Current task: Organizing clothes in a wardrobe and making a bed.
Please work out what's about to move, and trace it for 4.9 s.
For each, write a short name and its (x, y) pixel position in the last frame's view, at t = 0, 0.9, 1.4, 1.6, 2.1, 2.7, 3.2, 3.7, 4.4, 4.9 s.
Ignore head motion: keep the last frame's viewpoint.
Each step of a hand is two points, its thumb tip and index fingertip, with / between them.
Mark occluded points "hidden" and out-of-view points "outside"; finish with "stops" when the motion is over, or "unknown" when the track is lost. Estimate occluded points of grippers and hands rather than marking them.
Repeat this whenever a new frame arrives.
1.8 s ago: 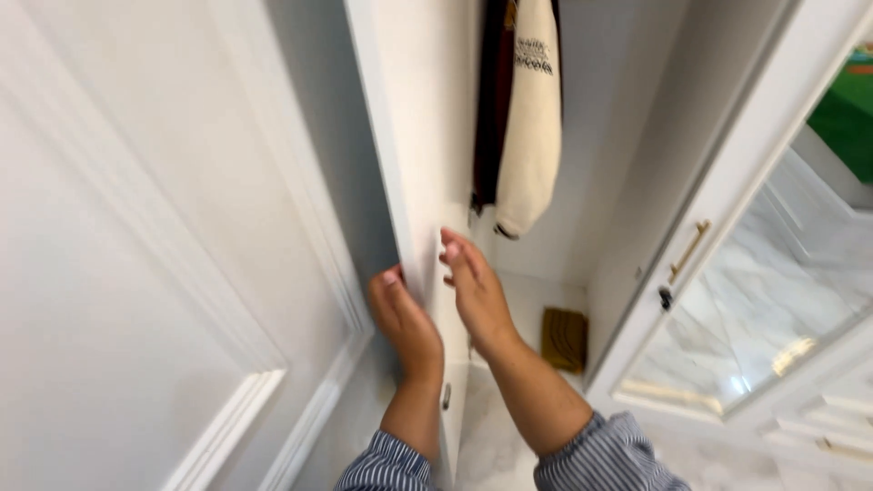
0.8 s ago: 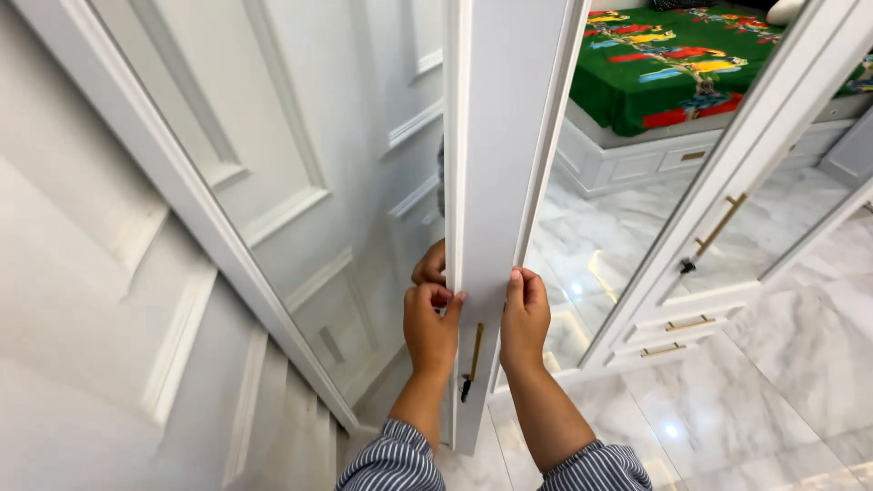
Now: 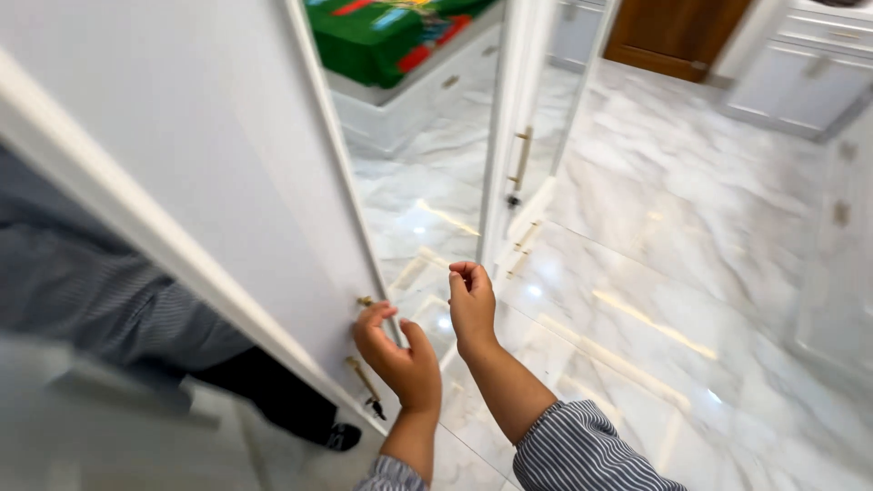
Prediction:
left hand: (402, 322)/(393, 311) (612, 441)/(623, 420) outside outside outside outside outside outside unknown
right hand: (455, 273)/(451, 269) (739, 488)/(748, 473) outside outside outside outside outside unknown

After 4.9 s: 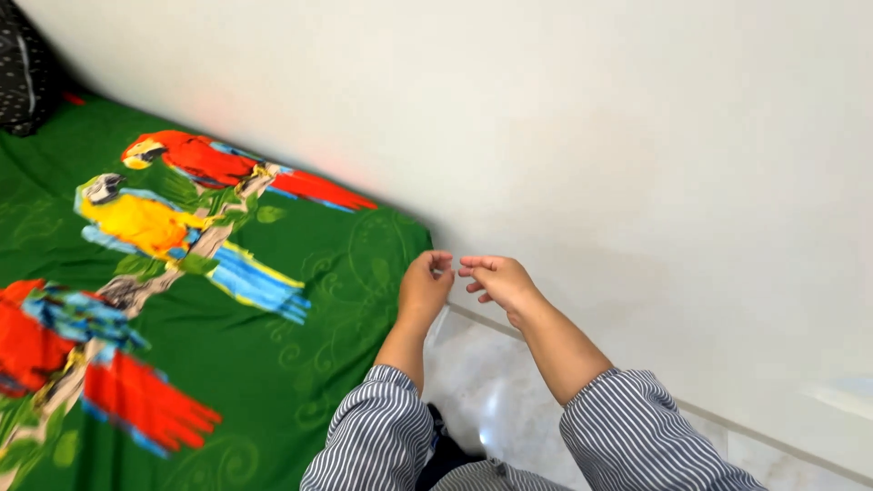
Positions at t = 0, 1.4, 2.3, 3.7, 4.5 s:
green parrot-print bedsheet: (164, 300) (239, 271) (244, 286) (55, 384) (55, 384)
left hand: (452, 273)/(448, 258) (453, 223)/(449, 207) (458, 220)/(450, 208) (360, 445)/(321, 401) outside
right hand: (473, 270)/(461, 262) (468, 246)/(469, 246) (481, 263)/(484, 272) (411, 379)/(419, 377) outside

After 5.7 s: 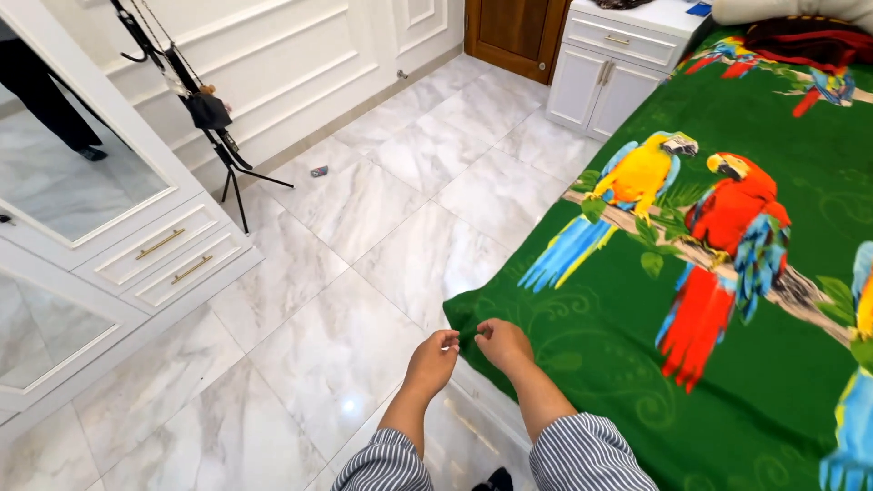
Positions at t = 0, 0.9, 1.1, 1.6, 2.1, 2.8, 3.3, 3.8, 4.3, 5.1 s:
green parrot-print bedsheet: (709, 259) (709, 259) (615, 306) (604, 320) (601, 312) (849, 244) stops
left hand: (456, 345)/(456, 334) (420, 317)/(429, 308) (420, 319)/(428, 311) (422, 340)/(435, 327) (431, 324)/(431, 335) (447, 227)/(458, 231) (445, 128)/(454, 133) (509, 46)/(513, 52) (556, 16)/(562, 25) outside
right hand: (478, 336)/(481, 328) (438, 334)/(446, 318) (433, 333)/(441, 339) (426, 356)/(429, 359) (415, 353)/(421, 352) (453, 242)/(455, 250) (453, 144)/(454, 155) (512, 66)/(512, 75) (556, 32)/(555, 43) outside

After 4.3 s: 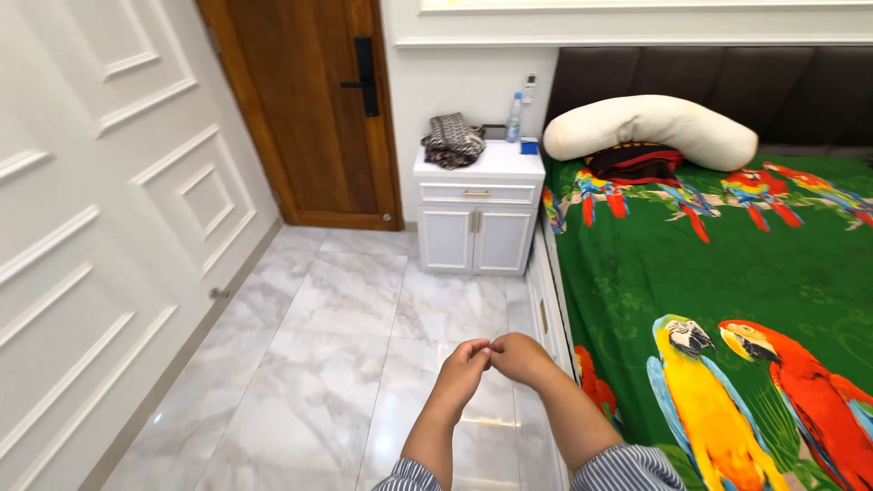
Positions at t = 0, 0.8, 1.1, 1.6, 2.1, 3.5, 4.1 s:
blue zippered pouch: (529, 146) (529, 146) (529, 146) (529, 146) (529, 146) (541, 162) (516, 146)
left hand: (485, 349)/(490, 342) (489, 182)/(494, 186) (506, 150)/(510, 153) (527, 129)/(532, 135) (514, 134)/(516, 140) (528, 128)/(528, 139) (513, 127)/(519, 135)
right hand: (486, 355)/(488, 361) (492, 193)/(495, 201) (508, 159)/(510, 166) (525, 139)/(528, 146) (522, 136)/(529, 138) (543, 149)/(541, 151) (520, 130)/(520, 139)

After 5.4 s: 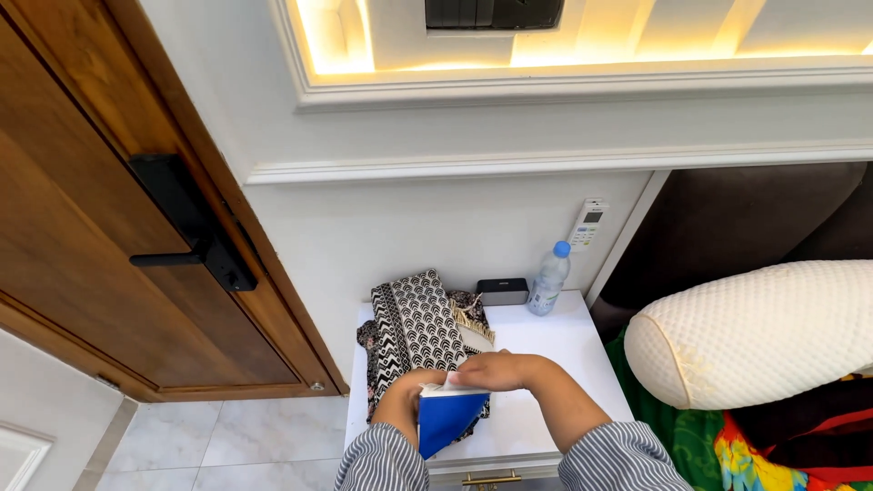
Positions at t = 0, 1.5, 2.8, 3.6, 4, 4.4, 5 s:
blue zippered pouch: (447, 415) (549, 379) (590, 339) (574, 300) (572, 308) stops
left hand: (456, 368)/(459, 374) (533, 341)/(533, 357) (542, 298)/(536, 292) (533, 323)/(527, 316) (535, 317)/(528, 311) (536, 313)/(528, 306) (523, 306)/(517, 300)
right hand: (458, 391)/(461, 391) (539, 334)/(539, 340) (582, 322)/(592, 308) (547, 348)/(551, 324) (543, 323)/(552, 303) (543, 295)/(563, 273) (544, 311)/(569, 311)

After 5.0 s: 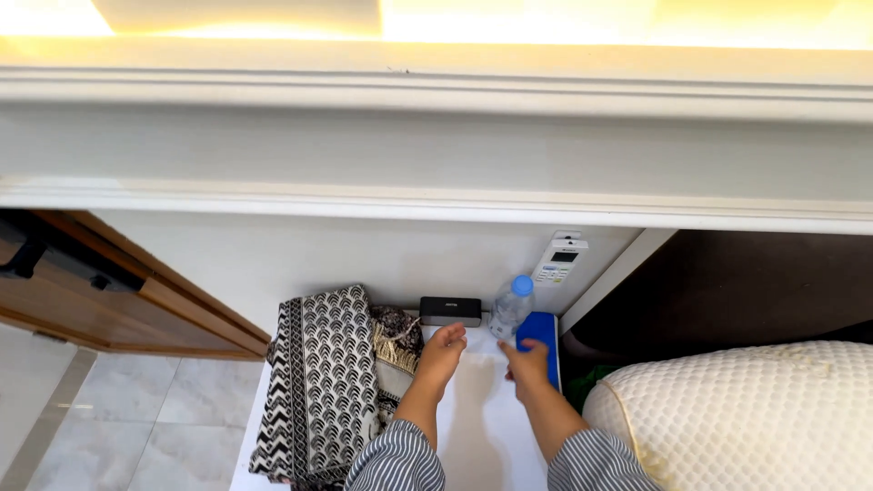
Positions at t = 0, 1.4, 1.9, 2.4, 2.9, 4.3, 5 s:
small black speaker clock: (450, 311) (433, 317) (428, 324) (428, 348) (436, 346) (433, 318) (433, 318)
left hand: (464, 342)/(462, 326) (395, 353)/(404, 338) (395, 350)/(403, 336) (399, 342)/(401, 324) (400, 355)/(403, 328) (437, 339)/(441, 320) (454, 332)/(446, 317)
right hand: (497, 341)/(530, 340) (444, 351)/(438, 309) (427, 343)/(438, 317) (441, 347)/(446, 345) (431, 364)/(443, 338) (483, 314)/(509, 298) (476, 390)/(500, 361)

